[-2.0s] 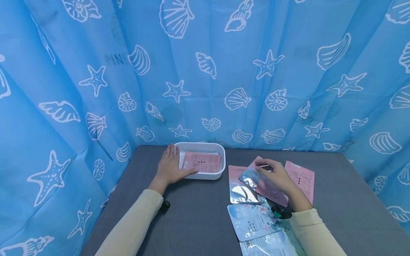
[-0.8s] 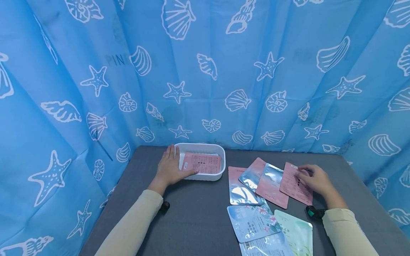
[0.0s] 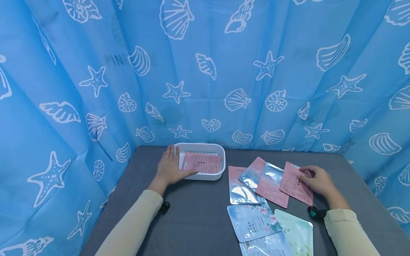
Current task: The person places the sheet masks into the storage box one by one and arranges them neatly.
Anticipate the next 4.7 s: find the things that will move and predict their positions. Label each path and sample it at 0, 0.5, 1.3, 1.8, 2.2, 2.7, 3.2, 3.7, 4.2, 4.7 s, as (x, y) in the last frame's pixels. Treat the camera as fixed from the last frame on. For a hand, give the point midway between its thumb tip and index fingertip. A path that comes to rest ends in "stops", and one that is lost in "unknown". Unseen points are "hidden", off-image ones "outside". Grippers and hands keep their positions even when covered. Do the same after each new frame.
pink sheet mask packet with printed text: (297, 183) (296, 184) (294, 185) (294, 186) (293, 187) (294, 187) (291, 191) (286, 190) (275, 186) (262, 172)
right hand: (305, 174) (305, 175) (304, 175) (306, 177) (306, 178) (307, 178) (304, 180) (295, 176) (285, 170) (274, 158)

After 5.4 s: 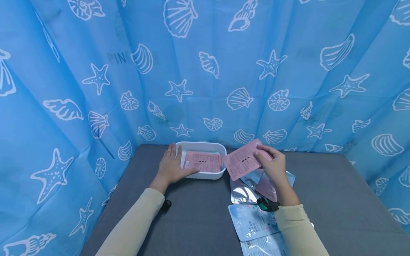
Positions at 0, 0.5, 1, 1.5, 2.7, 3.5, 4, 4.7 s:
pink sheet mask packet with printed text: (247, 159) (232, 161) (218, 160) (207, 160) (203, 162) stops
right hand: (260, 149) (247, 157) (238, 164) (238, 166) (227, 173) (244, 180) (270, 191) (294, 207)

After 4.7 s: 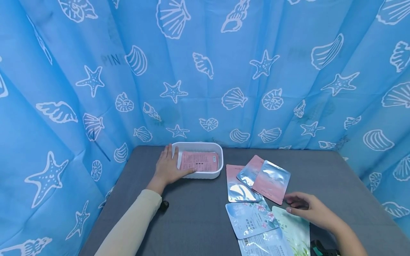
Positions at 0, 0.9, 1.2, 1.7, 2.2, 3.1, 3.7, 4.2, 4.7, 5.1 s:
green floral sheet mask packet: (293, 231) (291, 232) (291, 233) (291, 232) (293, 231) (296, 228) (300, 222) (302, 210) (296, 192) (279, 182)
right hand: (289, 204) (291, 218) (290, 220) (292, 222) (292, 223) (294, 214) (303, 205) (308, 194) (304, 179) (289, 170)

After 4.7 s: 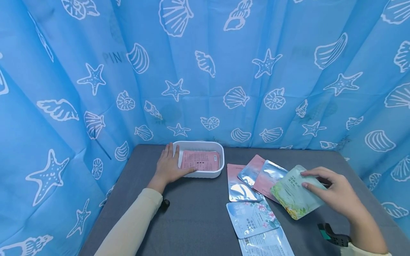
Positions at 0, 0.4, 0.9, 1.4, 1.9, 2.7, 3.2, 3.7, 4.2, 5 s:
green floral sheet mask packet: (299, 192) (281, 182) (260, 172) (243, 166) (235, 161) (233, 159) (215, 159) (203, 160) stops
right hand: (306, 179) (290, 170) (271, 160) (255, 155) (248, 151) (248, 151) (241, 155) (234, 159) (243, 166) (267, 183)

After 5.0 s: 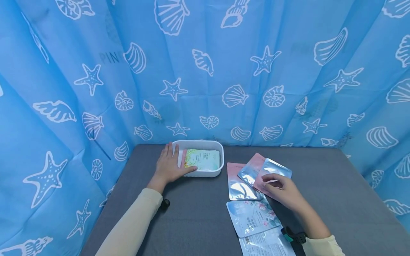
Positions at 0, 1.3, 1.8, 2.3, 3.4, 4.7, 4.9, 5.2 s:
pale blue sheet mask packet with barcode: (265, 245) (265, 245) (267, 246) (267, 246) (270, 245) (306, 218) (305, 211) (297, 201)
right hand: (267, 182) (282, 216) (276, 228) (275, 228) (282, 238) (318, 202) (318, 195) (313, 186)

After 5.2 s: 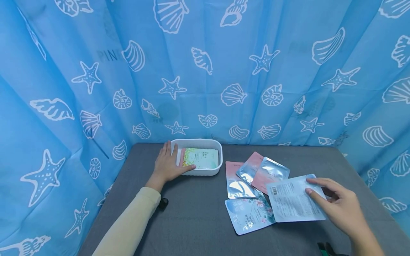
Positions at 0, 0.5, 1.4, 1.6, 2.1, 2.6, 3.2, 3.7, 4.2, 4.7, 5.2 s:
pale blue sheet mask packet with barcode: (296, 198) (279, 182) (249, 164) (243, 161) (227, 158) (214, 159) (207, 157) (205, 157) (202, 158) stops
right hand: (310, 184) (295, 171) (266, 154) (259, 152) (243, 150) (230, 154) (228, 155) (223, 158) (221, 155) (233, 161) (265, 163)

